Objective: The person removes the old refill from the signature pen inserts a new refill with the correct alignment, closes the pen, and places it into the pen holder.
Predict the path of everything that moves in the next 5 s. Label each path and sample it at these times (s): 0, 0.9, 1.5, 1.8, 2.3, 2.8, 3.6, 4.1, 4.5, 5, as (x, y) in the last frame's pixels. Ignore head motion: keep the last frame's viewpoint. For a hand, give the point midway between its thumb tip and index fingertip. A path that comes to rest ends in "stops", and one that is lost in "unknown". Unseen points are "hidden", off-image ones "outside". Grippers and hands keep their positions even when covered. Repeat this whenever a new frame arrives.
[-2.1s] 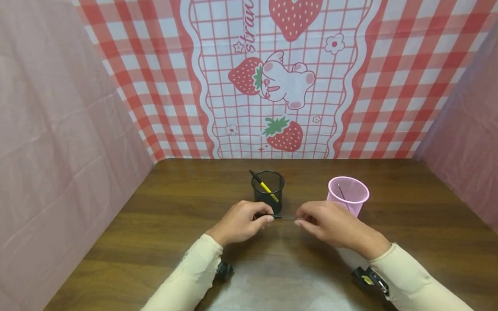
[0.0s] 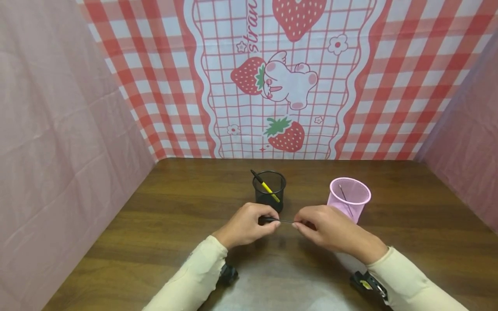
black pen front section: (267, 219) (265, 216) (264, 216) (263, 215) (262, 215) (262, 215) (262, 215) (262, 214) stops
thin pen refill: (286, 222) (286, 220) (288, 220) (288, 219) (288, 218) (291, 218) (291, 217) (293, 216) (293, 213) (294, 212)
left hand: (283, 222) (281, 220) (281, 220) (280, 219) (279, 218) (279, 217) (277, 218) (278, 216) stops
right hand: (299, 225) (300, 224) (302, 222) (303, 223) (305, 222) (309, 220) (308, 221) (312, 219) (314, 217) (315, 216)

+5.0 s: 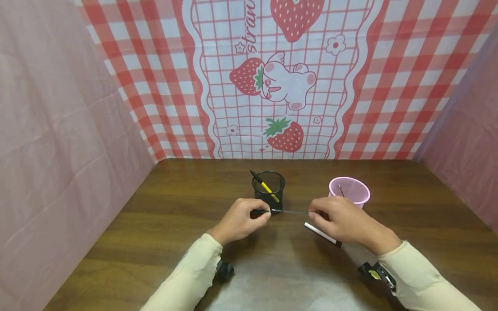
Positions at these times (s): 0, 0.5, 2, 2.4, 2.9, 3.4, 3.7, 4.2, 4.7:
thin pen refill: (293, 212) (293, 212) (295, 221) (296, 224) (296, 225) (295, 228) (294, 230) (296, 235) (296, 235)
right hand: (315, 216) (315, 217) (313, 224) (312, 226) (312, 228) (312, 229) (311, 232) (314, 239) (315, 239)

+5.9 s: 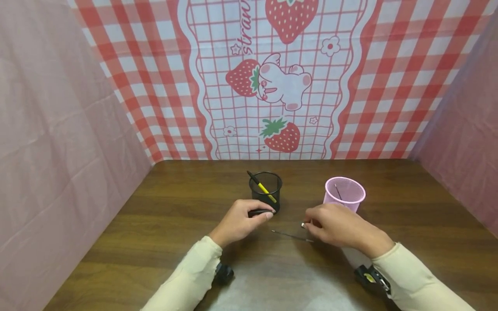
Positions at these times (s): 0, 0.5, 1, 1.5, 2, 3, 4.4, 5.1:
right hand: (310, 226) (314, 218) (318, 211) (331, 201) (334, 194) (332, 191) (332, 202) (334, 203)

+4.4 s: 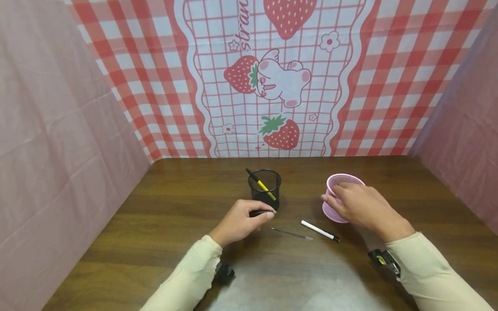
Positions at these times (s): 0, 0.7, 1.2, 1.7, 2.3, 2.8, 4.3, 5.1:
thin pen refill: hidden hidden hidden (335, 181) (335, 177) (338, 172) (324, 189) (320, 195)
right hand: (331, 199) (333, 201) (334, 203) (334, 199) (331, 187) (337, 183) (323, 189) (325, 197)

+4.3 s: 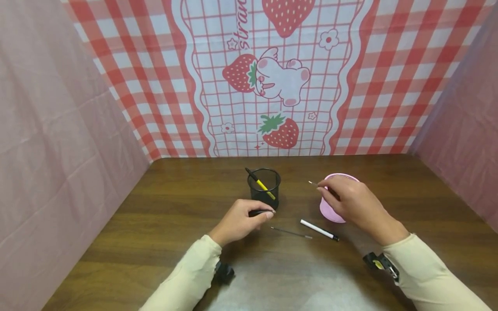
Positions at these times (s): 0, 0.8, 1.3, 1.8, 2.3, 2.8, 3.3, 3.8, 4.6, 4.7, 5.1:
thin pen refill: (323, 188) (320, 194) (313, 201) (308, 206) (302, 211) (298, 213) (296, 213) (296, 215) (291, 218) stops
left hand: (278, 212) (278, 213) (278, 213) (279, 214) (278, 215) (280, 215) (281, 216) (281, 217) (283, 219) stops
right hand: (322, 189) (324, 196) (316, 203) (312, 209) (303, 212) (301, 214) (300, 215) (299, 216) (295, 220) stops

